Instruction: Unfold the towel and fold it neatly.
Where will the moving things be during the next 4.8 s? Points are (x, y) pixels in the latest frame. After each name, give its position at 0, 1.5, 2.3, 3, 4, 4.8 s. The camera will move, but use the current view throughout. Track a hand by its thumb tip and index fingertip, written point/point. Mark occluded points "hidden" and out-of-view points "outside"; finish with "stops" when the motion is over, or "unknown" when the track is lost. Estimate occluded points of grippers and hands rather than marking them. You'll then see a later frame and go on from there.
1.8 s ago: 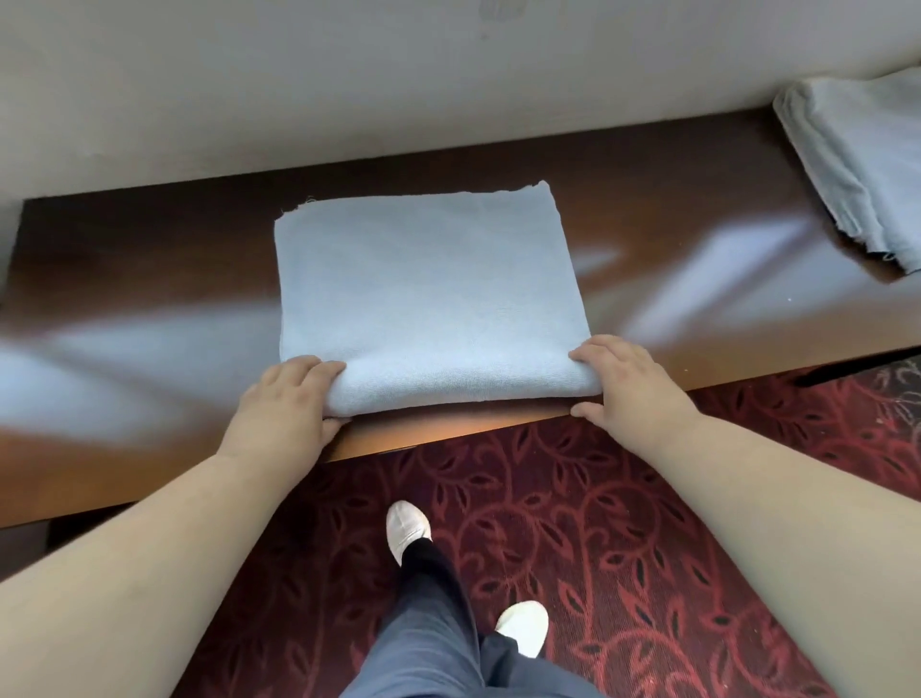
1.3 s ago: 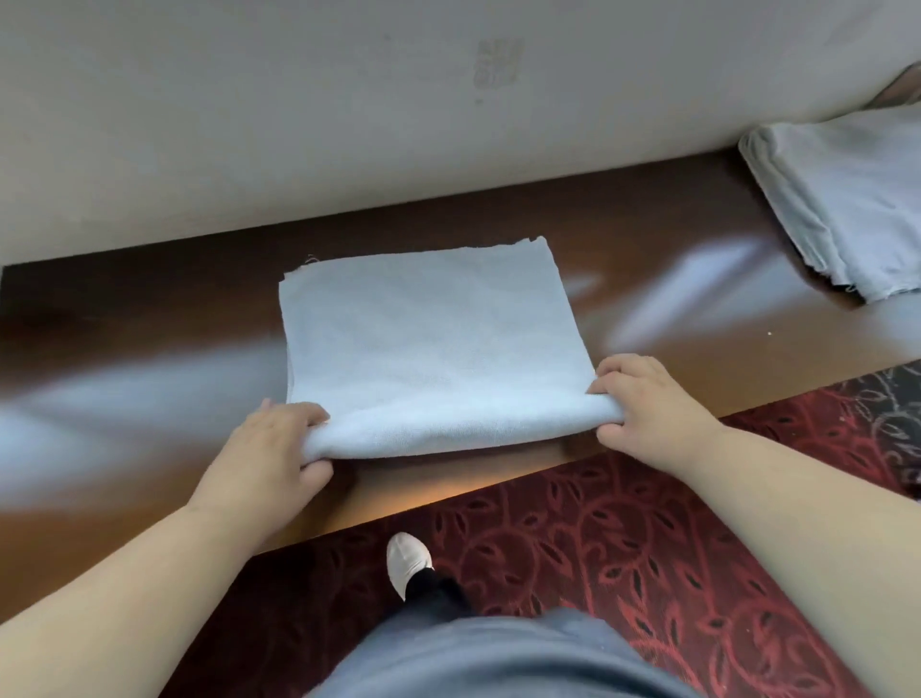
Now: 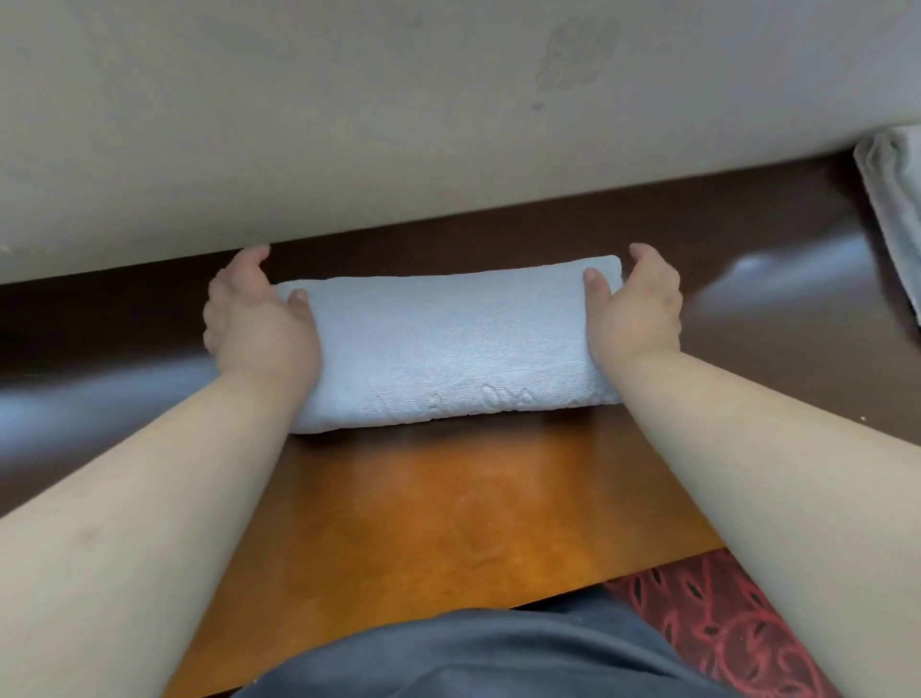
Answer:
white towel with embossed pattern: (453, 345) (446, 360) (413, 355) (4, 349) (55, 360) (5, 370)
left hand: (293, 287)/(256, 248) (279, 343)/(256, 375) (209, 365)/(219, 378) outside outside outside
right hand: (596, 269)/(634, 248) (610, 324)/(610, 337) (558, 307)/(538, 308) (214, 285)/(243, 258) (239, 312)/(290, 296) (109, 355)/(172, 271)

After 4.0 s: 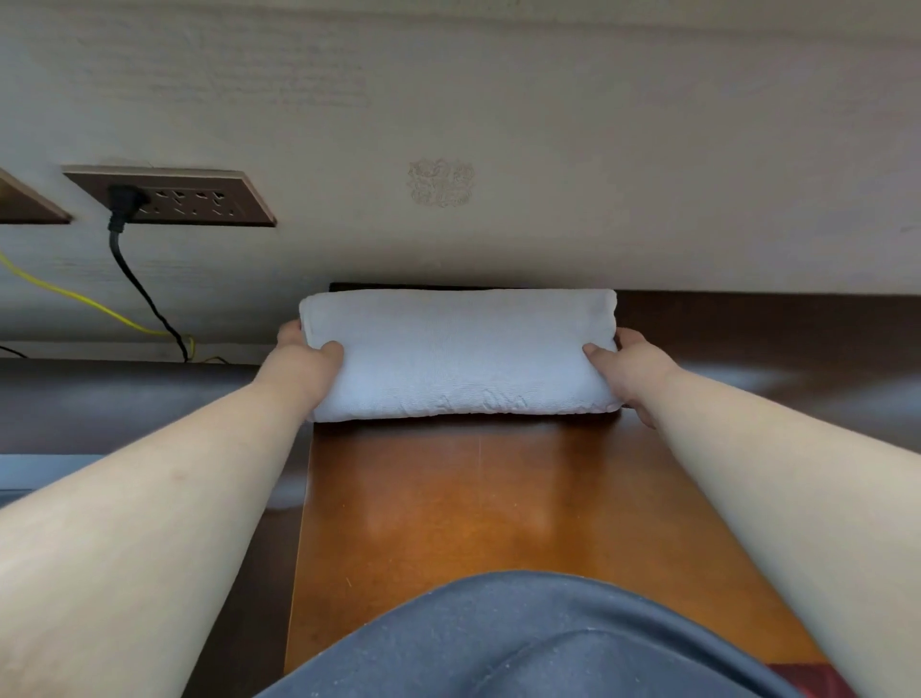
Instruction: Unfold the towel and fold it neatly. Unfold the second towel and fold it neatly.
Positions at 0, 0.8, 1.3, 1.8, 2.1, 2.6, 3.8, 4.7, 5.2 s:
white towel with embossed pattern: (463, 353) (465, 350) (786, 428) stops
left hand: (328, 343)/(296, 323) (430, 361)/(413, 300) (710, 354)/(694, 263) outside outside outside outside outside outside
right hand: (586, 342)/(605, 334) (511, 358)/(550, 300) (776, 363)/(819, 308) outside outside outside outside outside outside

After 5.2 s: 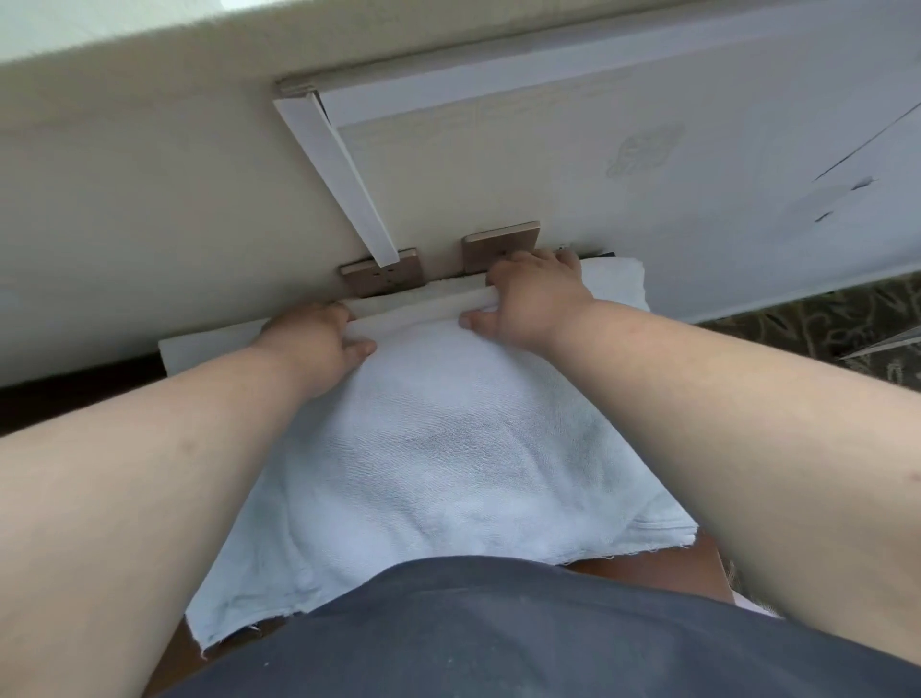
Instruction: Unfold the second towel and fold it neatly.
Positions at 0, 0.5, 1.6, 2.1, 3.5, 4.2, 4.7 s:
white towel with frayed edges: (439, 439) (393, 470) outside outside outside outside outside
left hand: (374, 341)/(350, 325) (307, 351)/(300, 345) unknown
right hand: (461, 315)/(488, 290) (406, 345)/(434, 339) outside outside outside outside outside

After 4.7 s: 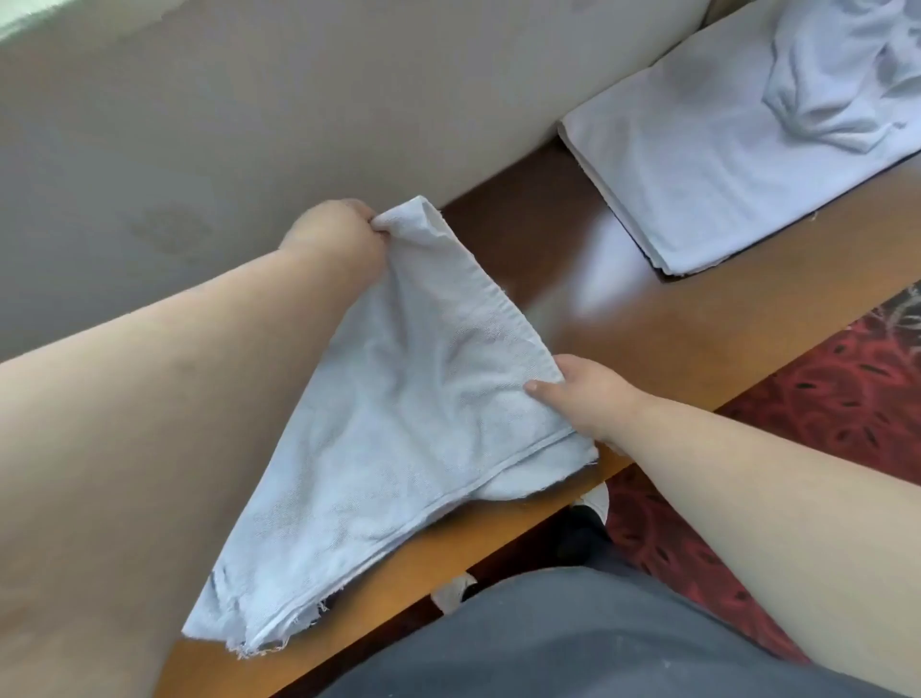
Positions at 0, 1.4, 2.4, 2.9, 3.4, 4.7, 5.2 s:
white towel with frayed edges: (403, 425) (342, 495) (314, 463) (331, 470) (317, 461) (239, 464) (305, 455)
left hand: (372, 231)/(370, 246) (214, 563)/(209, 562) (217, 589)/(163, 583) (213, 595)/(211, 598) (223, 599)/(209, 646) (151, 589)/(156, 604) (214, 603)/(203, 554)
right hand: (523, 378)/(525, 379) (169, 490)/(167, 478) (97, 449)/(99, 447) (157, 457)/(146, 460) (129, 431)/(133, 422) (151, 550)/(144, 527) (297, 518)/(283, 475)

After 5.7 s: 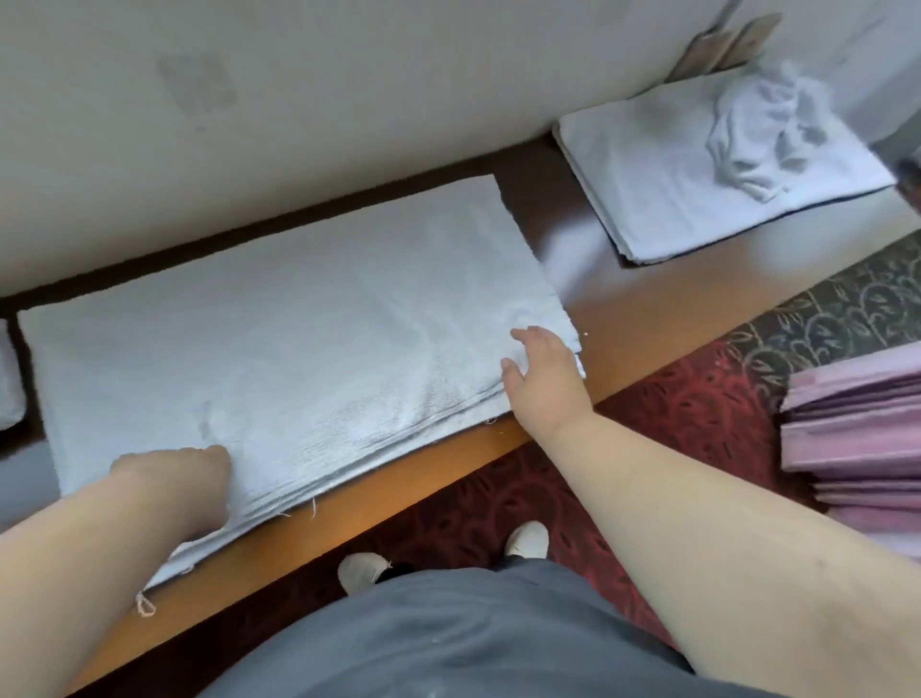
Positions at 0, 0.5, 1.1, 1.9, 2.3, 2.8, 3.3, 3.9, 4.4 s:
white towel with frayed edges: (302, 360) (393, 310) (407, 323) (389, 299) (442, 337) (452, 324) (371, 346) stops
left hand: (209, 487)/(217, 478) (568, 368)/(555, 337) (576, 347)/(563, 350) (515, 316)/(497, 282) (496, 205)/(496, 177) (518, 195)/(521, 173) (467, 316)/(444, 276) (349, 359)/(325, 313) (172, 404)/(115, 381)
right hand: (507, 359)/(517, 332) (575, 369)/(596, 380) (586, 353)/(588, 351) (596, 331)/(599, 323) (596, 327)/(605, 321) (612, 329)/(625, 318) (529, 339)/(529, 297) (471, 313)/(462, 283) (461, 335)/(472, 279)

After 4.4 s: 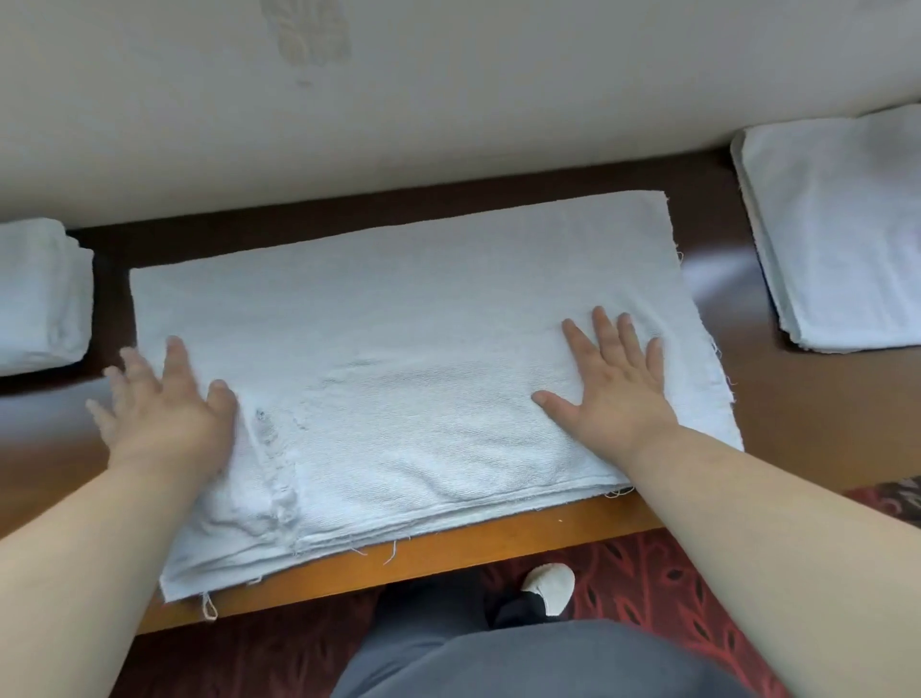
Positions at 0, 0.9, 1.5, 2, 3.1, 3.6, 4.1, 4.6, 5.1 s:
white towel with frayed edges: (432, 381) (432, 381) (432, 381) (417, 349) (596, 418) (478, 402) (255, 413) (263, 398) (284, 392)
left hand: (212, 382)/(165, 343) (255, 344)/(231, 307) (186, 469)/(156, 425) (559, 357)/(567, 345) unknown
right hand: (538, 388)/(570, 319) (512, 378)/(520, 333) (517, 408)/(531, 345) (684, 417)/(714, 388) (642, 447)/(676, 446) (477, 569)/(511, 560) (150, 593)/(161, 590) (118, 591)/(131, 537) (328, 327)/(319, 276)

